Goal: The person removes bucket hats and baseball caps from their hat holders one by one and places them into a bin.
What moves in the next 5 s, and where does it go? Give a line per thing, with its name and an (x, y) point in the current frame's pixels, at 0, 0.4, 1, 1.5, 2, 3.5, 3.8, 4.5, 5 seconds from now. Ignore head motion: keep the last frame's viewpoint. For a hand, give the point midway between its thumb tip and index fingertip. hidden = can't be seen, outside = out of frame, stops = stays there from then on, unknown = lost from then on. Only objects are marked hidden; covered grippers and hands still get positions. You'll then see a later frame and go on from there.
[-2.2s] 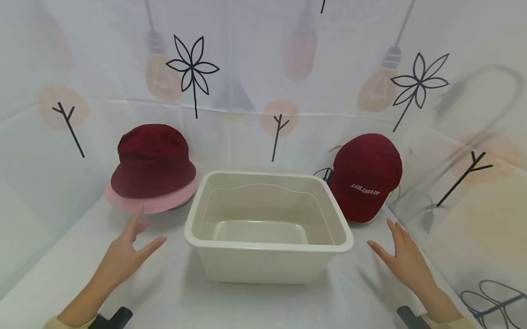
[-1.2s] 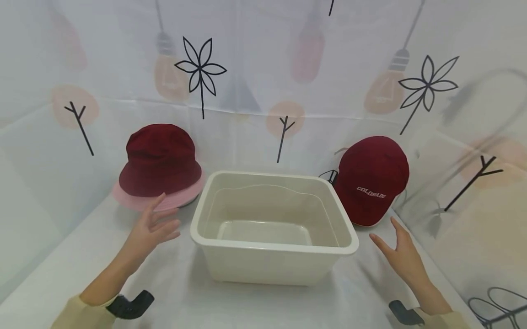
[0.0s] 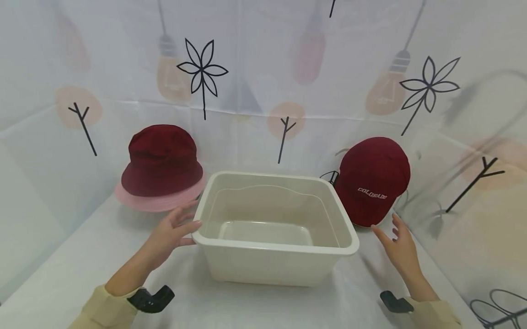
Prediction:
dark red baseball cap: (373, 180) (373, 180) (373, 180) (373, 180) (373, 180) (372, 181) (374, 180) (380, 177) (380, 169)
right hand: (394, 220) (393, 215) (395, 203) (400, 194) (405, 188) (413, 181) (416, 177) (431, 164) (439, 153)

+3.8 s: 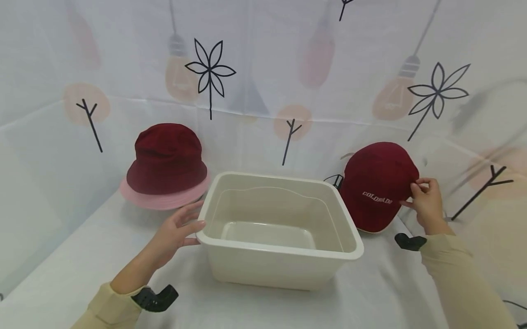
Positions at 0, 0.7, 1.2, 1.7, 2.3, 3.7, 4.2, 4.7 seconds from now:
dark red baseball cap: (380, 185) (385, 182) (387, 174) (383, 169) (374, 160) (301, 172) (282, 193) (268, 208)
right hand: (422, 183) (439, 171) (447, 159) (446, 149) (441, 136) (357, 142) (325, 154) (297, 170)

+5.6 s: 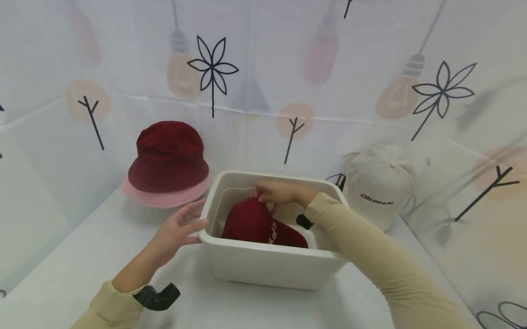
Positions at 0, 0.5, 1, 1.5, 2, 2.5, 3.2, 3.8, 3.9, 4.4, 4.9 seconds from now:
right hand: (265, 200) (268, 189) (287, 182) (312, 192) (343, 199) (371, 196) (395, 192) (410, 188) (412, 187) (418, 181) (414, 182)

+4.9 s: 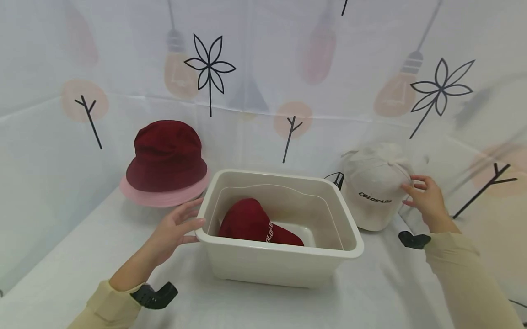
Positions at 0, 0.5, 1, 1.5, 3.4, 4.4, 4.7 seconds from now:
white baseball cap: (376, 185) (375, 183) (378, 183) (381, 176) (393, 143) (345, 148) (325, 156)
right hand: (412, 180) (415, 179) (421, 174) (430, 158) (467, 113) (417, 121) (394, 128)

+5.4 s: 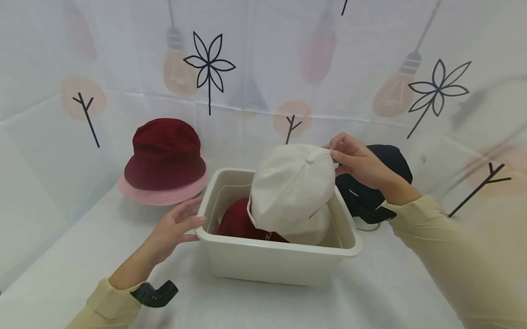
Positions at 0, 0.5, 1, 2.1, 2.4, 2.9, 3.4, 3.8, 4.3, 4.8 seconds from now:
white baseball cap: (293, 192) (278, 207) (255, 221) stops
right hand: (338, 153) (307, 172) (287, 191) (277, 209) (299, 201) (331, 208) (366, 205) (382, 206) (392, 199) (401, 187)

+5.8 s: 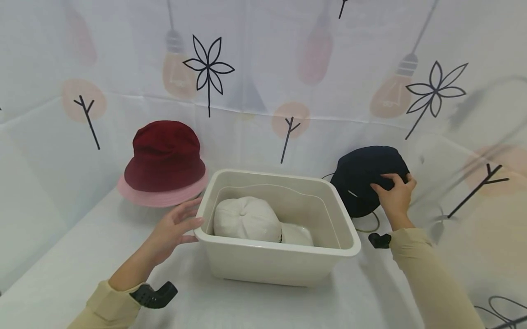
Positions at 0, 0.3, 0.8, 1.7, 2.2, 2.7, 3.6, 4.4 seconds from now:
dark navy baseball cap: (369, 178) (368, 179) (379, 182) (411, 175) hidden hidden (277, 198) (250, 215)
right hand: (388, 181) (394, 182) (420, 170) (469, 159) unknown

